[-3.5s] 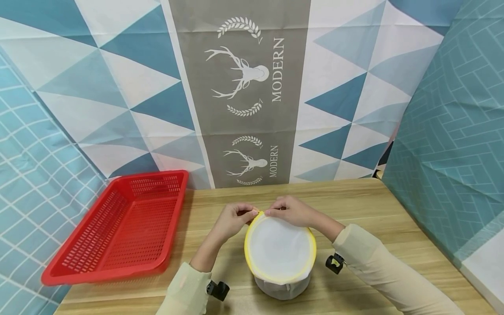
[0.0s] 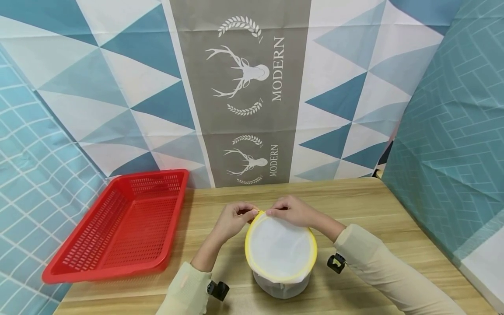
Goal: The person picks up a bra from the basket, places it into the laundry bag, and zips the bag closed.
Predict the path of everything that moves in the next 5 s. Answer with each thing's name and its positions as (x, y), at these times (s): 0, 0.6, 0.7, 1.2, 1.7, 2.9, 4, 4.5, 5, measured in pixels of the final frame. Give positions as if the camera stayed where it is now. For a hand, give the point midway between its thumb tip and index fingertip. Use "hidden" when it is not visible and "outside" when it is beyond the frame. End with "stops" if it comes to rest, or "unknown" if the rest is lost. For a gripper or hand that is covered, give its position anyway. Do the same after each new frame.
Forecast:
left hand: (254, 213) (255, 213) (256, 213) (256, 212) (256, 213) (257, 207) (266, 206) stops
right hand: (263, 217) (259, 217) (259, 217) (262, 216) (264, 216) (263, 211) (274, 214) (275, 215) (268, 212)

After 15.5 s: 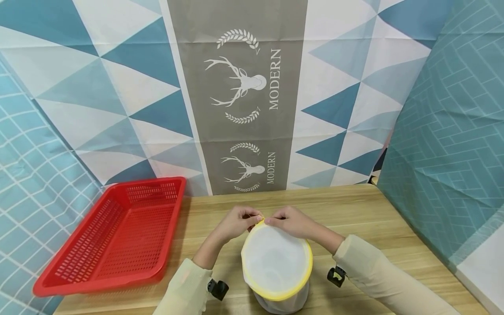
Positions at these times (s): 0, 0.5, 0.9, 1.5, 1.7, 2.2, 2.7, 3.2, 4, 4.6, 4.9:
right hand: (263, 228) (265, 228) (266, 228) (266, 227) (264, 227) (265, 227) (267, 226) (264, 224) (266, 222) (269, 222) (271, 220)

